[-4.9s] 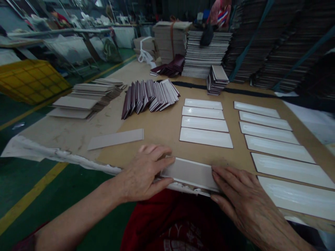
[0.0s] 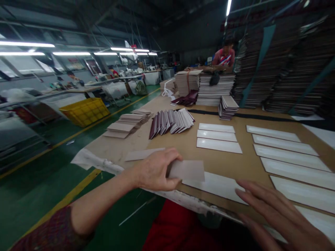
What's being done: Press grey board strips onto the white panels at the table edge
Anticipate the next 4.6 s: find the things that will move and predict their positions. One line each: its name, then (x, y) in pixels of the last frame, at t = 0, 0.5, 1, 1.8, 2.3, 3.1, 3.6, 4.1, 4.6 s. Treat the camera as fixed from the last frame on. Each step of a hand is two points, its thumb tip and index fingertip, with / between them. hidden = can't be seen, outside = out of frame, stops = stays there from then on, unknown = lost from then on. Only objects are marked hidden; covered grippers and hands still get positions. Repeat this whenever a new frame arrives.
grey board strip: (181, 169) (217, 193) (233, 182) (214, 183) (213, 183) (210, 181) (209, 181) (210, 181) (213, 183)
white panel with dark edges: (216, 185) (216, 185) (212, 187) (212, 185) (213, 186) (210, 184) (209, 183) (210, 183) (213, 185)
left hand: (175, 179)/(180, 163) (205, 201)/(211, 184) (189, 187)/(191, 167) (187, 185)/(191, 167) (187, 182)/(192, 170) (185, 181)/(191, 172) (186, 180)/(192, 172) (187, 182)/(193, 177) (193, 195)/(194, 175)
right hand: (244, 223)/(235, 192) (245, 215)/(227, 193) (274, 209)/(259, 188) (250, 203)/(239, 184) (248, 201)/(236, 185) (244, 200)/(232, 182) (244, 200)/(230, 182) (233, 200)/(230, 186) (248, 205)/(241, 187)

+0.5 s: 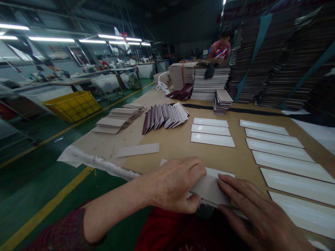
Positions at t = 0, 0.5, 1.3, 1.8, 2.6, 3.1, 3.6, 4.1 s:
grey board strip: (208, 187) (225, 175) (207, 177) (205, 177) (202, 175) (202, 174) (202, 175) (206, 176)
white panel with dark edges: (214, 173) (205, 180) (205, 179) (207, 180) (203, 178) (202, 177) (203, 177) (206, 179)
left hand: (197, 195)/(204, 178) (182, 181)/(184, 161) (180, 179)/(184, 162) (180, 177)/(185, 164) (179, 175)/(185, 166) (179, 175)/(185, 167) (180, 176)/(187, 171) (186, 189)/(188, 169)
right hand: (235, 206)/(219, 186) (261, 198)/(249, 180) (240, 193)/(230, 176) (238, 192)/(228, 178) (234, 191)/(224, 174) (234, 191)/(222, 174) (224, 191)/(221, 179) (238, 196)/(232, 179)

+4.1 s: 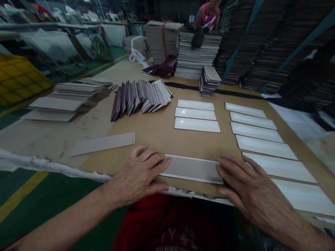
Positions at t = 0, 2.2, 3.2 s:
grey board strip: (191, 169) (212, 73) (212, 73)
left hand: (168, 186)/(170, 163) (155, 162)/(158, 137) (125, 164)/(132, 147)
right hand: (222, 185)/(217, 168) (223, 103)/(218, 102) unknown

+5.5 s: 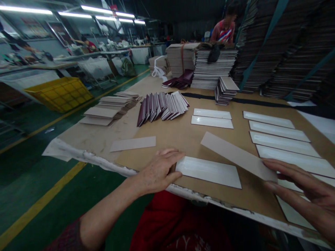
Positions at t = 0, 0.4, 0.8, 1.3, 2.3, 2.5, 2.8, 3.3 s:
grey board strip: (237, 155) (216, 172) (213, 172) (210, 172) (205, 170) stops
left hand: (180, 174)/(187, 156) (181, 174)/(185, 153) (182, 174)/(186, 154) (180, 171)/(186, 157) (179, 169)/(185, 161) (180, 169)/(185, 161) (180, 168)/(186, 163) (190, 191)/(192, 164)
right hand: (268, 184)/(266, 163) (246, 190)/(239, 172) (241, 185)/(232, 170) (238, 186)/(230, 171) (238, 185)/(226, 168) (237, 186)/(226, 169) (234, 187)/(225, 172) (226, 194)/(220, 173)

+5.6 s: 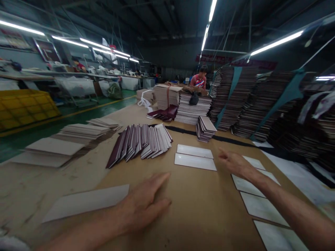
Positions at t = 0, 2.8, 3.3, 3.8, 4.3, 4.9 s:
grey board strip: (87, 202) (110, 199) (196, 249) hidden hidden outside
white panel with dark edges: (195, 162) (195, 162) (195, 162) (192, 218) (196, 242) (203, 244)
left hand: (163, 201)/(170, 174) (104, 222)/(115, 194) outside/(190, 237) outside/(172, 218) outside/(169, 218) outside/(168, 222)

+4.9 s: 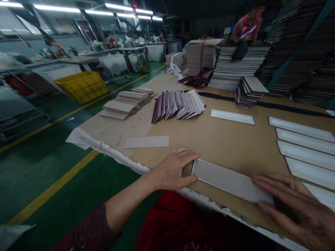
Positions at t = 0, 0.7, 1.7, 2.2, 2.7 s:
grey board strip: (230, 181) (229, 180) (225, 178) stops
white panel with dark edges: (228, 183) (226, 182) (224, 180) stops
left hand: (198, 181)/(202, 158) (197, 175)/(204, 162) (196, 173)/(204, 166) stops
right hand: (264, 204)/(254, 182) (261, 204)/(251, 182) (259, 201)/(248, 179) (260, 201)/(247, 179) (260, 201)/(245, 180)

